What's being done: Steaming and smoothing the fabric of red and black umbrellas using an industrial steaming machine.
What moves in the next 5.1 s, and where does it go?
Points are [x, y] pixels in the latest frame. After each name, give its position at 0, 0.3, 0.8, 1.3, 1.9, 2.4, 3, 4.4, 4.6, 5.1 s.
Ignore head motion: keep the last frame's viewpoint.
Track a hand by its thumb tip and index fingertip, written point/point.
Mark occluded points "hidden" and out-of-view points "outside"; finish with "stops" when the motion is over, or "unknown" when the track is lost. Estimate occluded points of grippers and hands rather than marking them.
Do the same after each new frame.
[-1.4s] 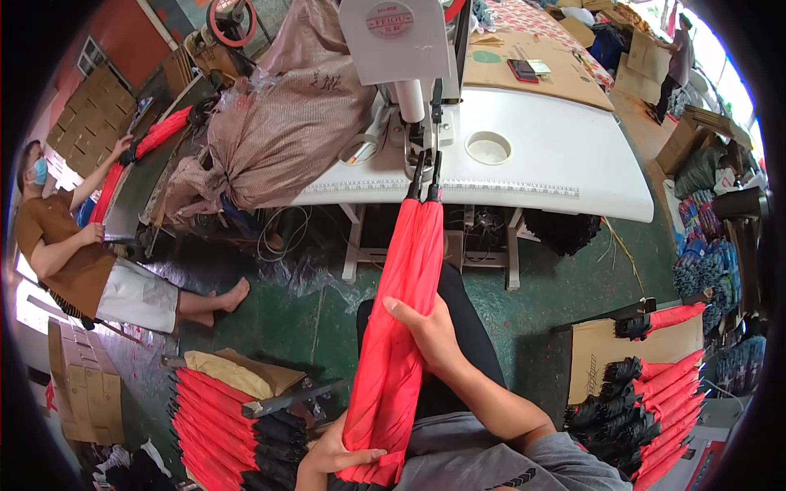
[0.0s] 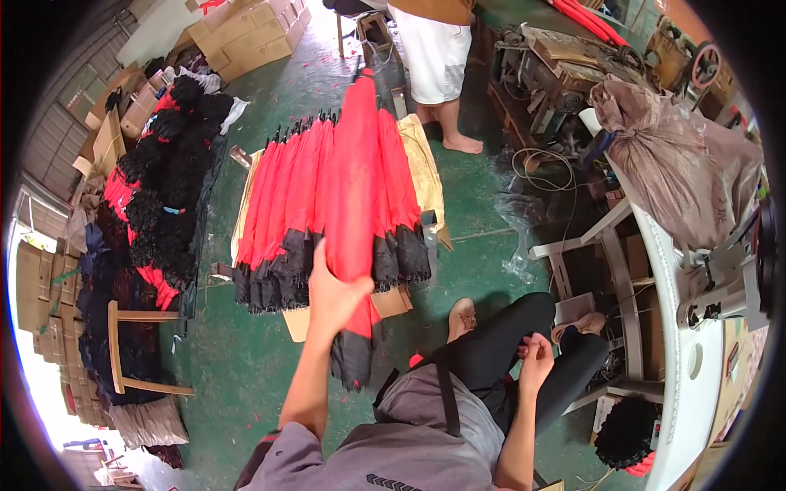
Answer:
pair of folded red and black umbrellas: [352, 215] [340, 190] [358, 199] [358, 199] [358, 199] [358, 199] hidden hidden hidden hidden
left hand: [366, 278]/[327, 237] [362, 215]/[325, 193] [390, 265]/[365, 245] [376, 261]/[364, 246] [371, 258]/[357, 236] [373, 231]/[354, 206] [402, 242]/[385, 224] [581, 337]/[577, 335] [573, 337]/[572, 338] [547, 342]/[548, 339]
right hand: [533, 339]/[533, 334] [536, 342]/[534, 337] [534, 347]/[532, 341] [533, 348]/[532, 342] [533, 347]/[531, 341] [531, 345]/[529, 339] [524, 345]/[523, 341] [620, 397]/[624, 394] [611, 418]/[615, 415] [610, 419]/[614, 416]

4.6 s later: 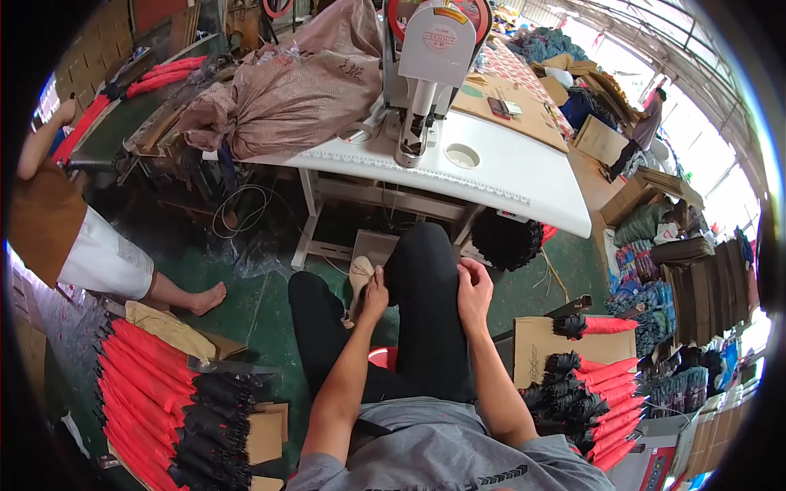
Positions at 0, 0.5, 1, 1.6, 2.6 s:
left hand: [376, 271]/[379, 272] [371, 297]/[369, 295] [365, 279]/[370, 282] [386, 277]/[392, 287] [386, 283]/[394, 287]
right hand: [464, 266]/[464, 259] [465, 266]/[465, 260] [467, 264]/[468, 259] [480, 273]/[480, 268] [490, 273]/[484, 267]

